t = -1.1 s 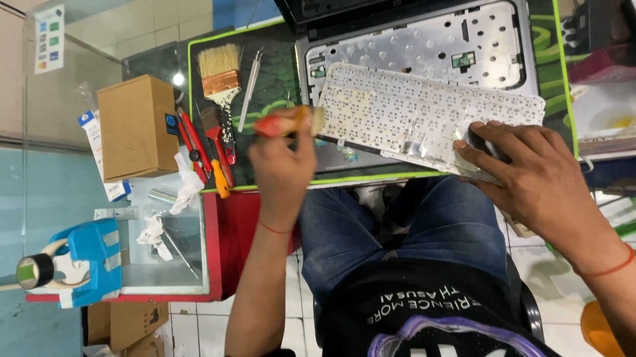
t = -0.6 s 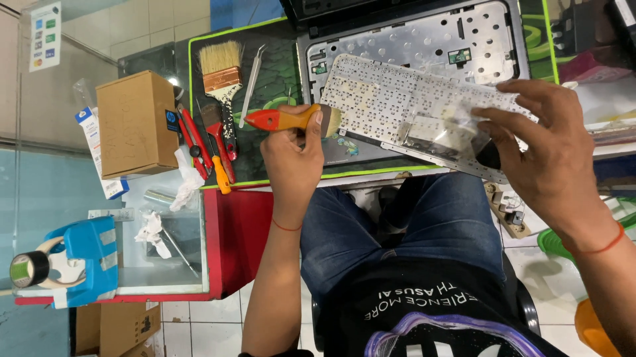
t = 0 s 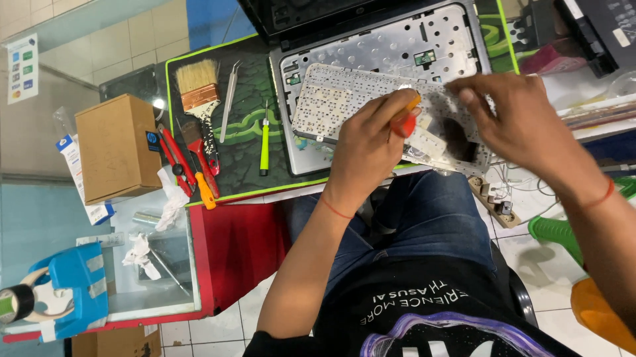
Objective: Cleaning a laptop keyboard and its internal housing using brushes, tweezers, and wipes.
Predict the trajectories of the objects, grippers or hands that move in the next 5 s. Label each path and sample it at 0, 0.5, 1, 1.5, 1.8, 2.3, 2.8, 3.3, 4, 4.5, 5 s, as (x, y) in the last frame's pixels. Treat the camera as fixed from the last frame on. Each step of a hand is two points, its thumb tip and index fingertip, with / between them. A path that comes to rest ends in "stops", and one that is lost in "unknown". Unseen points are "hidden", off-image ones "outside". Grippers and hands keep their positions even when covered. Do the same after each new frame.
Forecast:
paintbrush with red-tipped yellow handle: (408, 112) (502, 220) (451, 201) (144, 298) (159, 277) (167, 258) (169, 269) stops
laptop keyboard with black keys and silver back: (397, 117) (396, 118) (397, 117) (398, 120) (383, 122) (388, 116) (385, 109) (392, 107) (396, 111) (400, 115) (403, 113)
left hand: (402, 121)/(413, 104) (475, 185)/(504, 168) (464, 214)/(454, 219) (165, 293)/(147, 301) (168, 280)/(147, 277) (174, 259)/(148, 261) (265, 195)/(237, 172) (347, 153)/(305, 118) (330, 147)/(306, 120) (329, 120)/(315, 97) (357, 88)/(340, 47)
right hand: (455, 97)/(445, 90) (413, 104)/(415, 76) (413, 97)/(419, 75) (398, 12)/(388, 25) (362, 81)/(350, 47) (343, 169)/(313, 119) (320, 166)/(291, 123) (335, 151)/(311, 98) (311, 129)/(290, 95) (348, 173)/(330, 115) (348, 175)/(340, 114)

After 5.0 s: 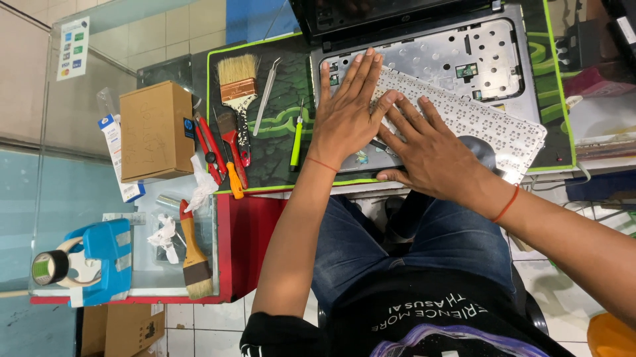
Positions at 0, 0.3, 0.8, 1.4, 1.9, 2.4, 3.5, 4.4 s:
laptop keyboard with black keys and silver back: (437, 125) (438, 123) (431, 120) (496, 96) (423, 49) (440, 45) (434, 47) (414, 64)
left hand: (394, 97)/(380, 56) (388, 96)/(378, 54) (292, 104)/(318, 70) (382, 158)/(389, 143) (334, 98)/(334, 97) (383, 100)/(386, 88) (350, 105)/(349, 89) (332, 111)/(329, 105)
right hand: (375, 181)/(374, 120) (388, 194)/(372, 121) (437, 153)/(378, 115) (574, 42)/(574, 12) (506, 65)/(523, 60) (535, 45)/(526, 49) (356, 89)/(366, 111) (346, 96)/(355, 118)

